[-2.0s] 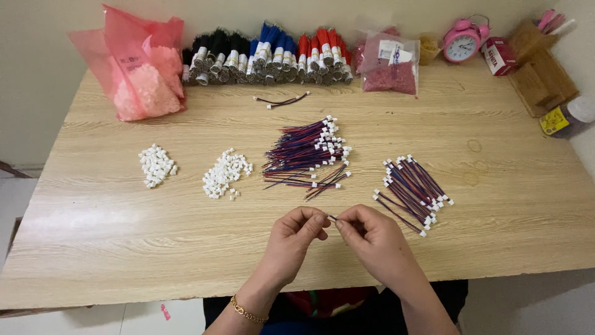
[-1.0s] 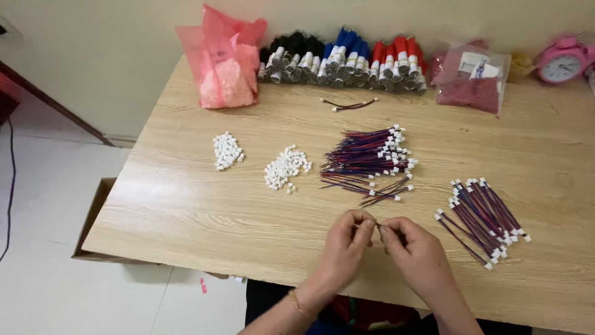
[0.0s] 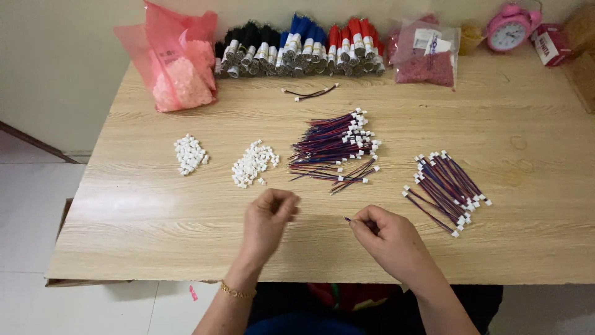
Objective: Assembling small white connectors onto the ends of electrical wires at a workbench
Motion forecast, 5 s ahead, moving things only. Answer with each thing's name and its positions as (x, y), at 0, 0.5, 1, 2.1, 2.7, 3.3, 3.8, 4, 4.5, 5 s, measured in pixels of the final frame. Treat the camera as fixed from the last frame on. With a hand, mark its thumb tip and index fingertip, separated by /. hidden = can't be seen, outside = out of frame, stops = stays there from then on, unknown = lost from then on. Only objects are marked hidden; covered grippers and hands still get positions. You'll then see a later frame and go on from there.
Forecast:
short multicolored wire with white plug: (351, 221) (370, 229) (373, 230) (373, 225) (379, 213) (407, 201) (434, 188) stops
small white connector: hidden (354, 226) (355, 227) (358, 225) (364, 212) (388, 193) (410, 174) stops
short multicolored wire with white plug: hidden hidden hidden hidden hidden (360, 183) (393, 170) (393, 172) (392, 200) (381, 192)
left hand: (295, 199)/(295, 201) (350, 235)/(349, 223) (345, 232)/(349, 222) (346, 232)/(348, 223) (344, 212)/(347, 203) (331, 185)/(329, 178) (328, 183)/(328, 179) (331, 172)/(332, 156) (388, 203)/(392, 199) (373, 193)/(377, 203)
right hand: (354, 224)/(359, 234) (365, 235)/(367, 245) (367, 237)/(368, 246) (365, 235)/(367, 241) (374, 219)/(375, 222) (362, 192)/(362, 178) (407, 185)/(412, 188) (417, 193)/(413, 204) (397, 206)/(396, 207) (392, 190)/(393, 197)

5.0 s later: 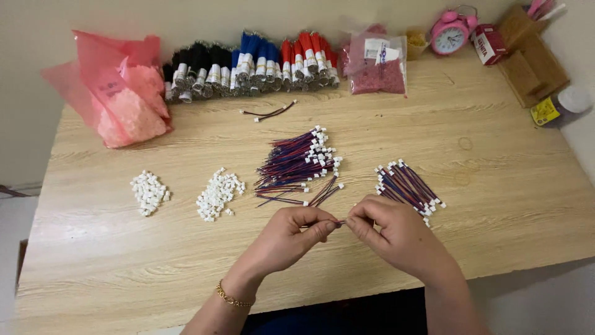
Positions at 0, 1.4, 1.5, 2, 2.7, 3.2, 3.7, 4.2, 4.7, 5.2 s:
short multicolored wire with white plug: (340, 222) (318, 216) (319, 217) (316, 214) (315, 214) (313, 213) (311, 217) (315, 213) (312, 218) (309, 219)
left hand: (333, 224)/(338, 232) (314, 221)/(313, 218) (313, 219)/(313, 218) (312, 215)/(310, 216) (307, 214)/(305, 213) (305, 212)/(308, 211) (301, 214)/(306, 213) (303, 215)/(305, 216) (304, 218)/(307, 215) (301, 216)/(302, 220)
right hand: (349, 223)/(352, 227) (325, 220)/(326, 226) (324, 222)/(324, 227) (322, 220)/(323, 221) (320, 218)/(320, 226) (320, 218)/(320, 225) (316, 222)/(316, 222) (322, 217)/(321, 222) (318, 224)/(318, 228) (315, 225)/(315, 222)

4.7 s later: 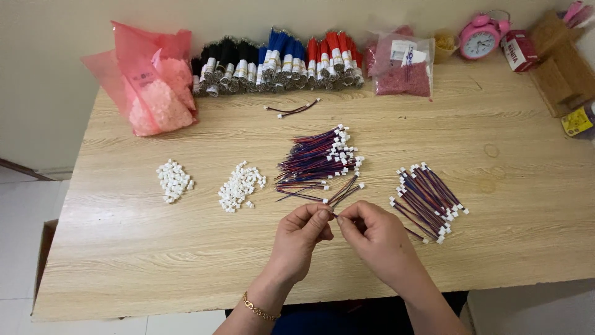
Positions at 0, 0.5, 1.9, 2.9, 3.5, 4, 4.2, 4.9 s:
short multicolored wire with white plug: (335, 215) (319, 220) (326, 239) (339, 239) (339, 238) (337, 235) (340, 232) (361, 222)
small white connector: hidden hidden (321, 226) (328, 231) (328, 231) (327, 229) (331, 226) (349, 219)
left hand: (327, 214)/(329, 212) (322, 212)/(323, 217) (316, 220)/(318, 225) (322, 235)/(325, 226) (322, 234)/(324, 225) (321, 230)/(325, 224) (325, 229)/(328, 224) (332, 217)/(332, 210)
right hand: (341, 220)/(341, 225) (337, 222)/(336, 219) (338, 236)/(340, 243) (343, 237)/(348, 246) (342, 235)/(348, 239) (338, 233)/(338, 238) (339, 229)/(342, 239) (358, 226)/(360, 226)

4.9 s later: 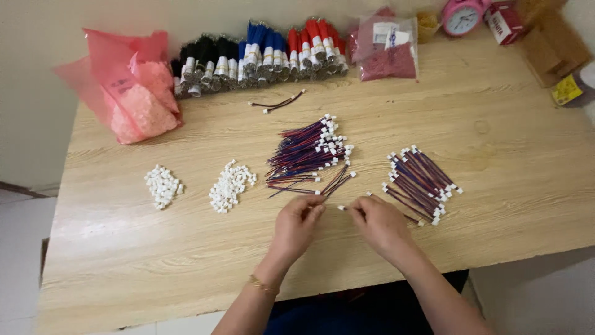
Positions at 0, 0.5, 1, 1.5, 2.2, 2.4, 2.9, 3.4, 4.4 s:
short multicolored wire with white plug: (349, 208) hidden hidden hidden (389, 220) stops
small white connector: (341, 207) (364, 205) stops
short multicolored wire with white plug: (336, 183) (340, 176) (332, 187) (325, 187) (332, 204) (330, 206) (312, 211) stops
left hand: (324, 207)/(323, 200) (339, 188)/(330, 179) (315, 190)/(316, 188) (309, 211)/(304, 169) (301, 212)/(306, 214) (303, 213)/(307, 214) (305, 210)/(308, 211) (307, 211)/(308, 215) (304, 208)/(306, 205)
right hand: (351, 214)/(353, 213) (363, 190)/(365, 181) (351, 184)/(351, 179) (353, 187)/(350, 184) (373, 185)/(368, 191) (356, 186)/(358, 167) (323, 210)/(327, 215) (321, 211)/(325, 218) (320, 213)/(320, 212)

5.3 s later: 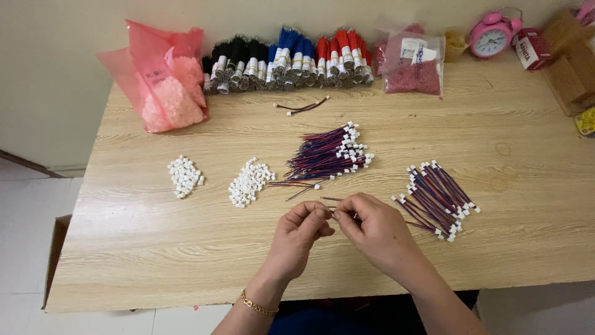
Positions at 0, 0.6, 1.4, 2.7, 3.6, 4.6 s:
short multicolored wire with white plug: (332, 211) (336, 219) (319, 215) (328, 226) (333, 217) (345, 221)
left hand: (323, 212)/(326, 213) (328, 215)/(330, 223) (313, 215)/(315, 219) (315, 220)/(318, 224) (258, 194)/(254, 198) (330, 217)/(336, 212)
right hand: (341, 216)/(341, 218) (341, 221)/(340, 228) (325, 221)/(325, 224) (333, 228)/(332, 231) (338, 220)/(338, 224) (351, 224)/(352, 235)

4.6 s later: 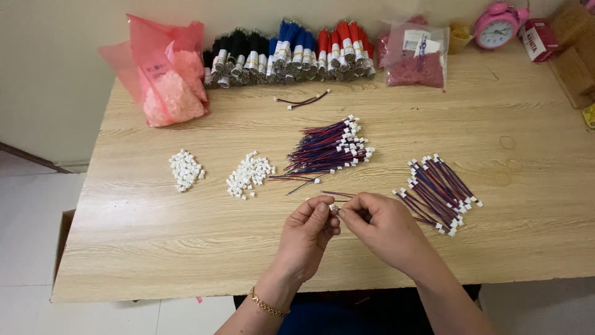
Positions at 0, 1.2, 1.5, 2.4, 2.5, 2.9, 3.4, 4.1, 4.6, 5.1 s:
short multicolored wire with white plug: (340, 210) (340, 209) (340, 204) (342, 205) (343, 205) (343, 207) (343, 208) (343, 208) (344, 203) (337, 194)
small white connector: (334, 207) (334, 207) (334, 203) (335, 205) (336, 204) (336, 206) (337, 207) (338, 207) (340, 202) (327, 194)
left hand: (326, 207)/(331, 202) (325, 205)/(332, 201) (325, 201)/(332, 196) (329, 204)/(334, 197) (328, 203)/(333, 197) (330, 204)/(334, 200) (332, 205)/(337, 203) (330, 202)/(336, 198) (332, 203)/(337, 200) (323, 190)/(328, 189)
right hand: (345, 213)/(347, 224) (345, 210)/(350, 220) (342, 206)/(349, 214) (346, 207)/(355, 217) (345, 207)/(353, 215) (345, 207)/(353, 218) (343, 211)/(352, 217) (346, 212)/(349, 218) (344, 210)/(345, 216) (346, 201)/(346, 193)

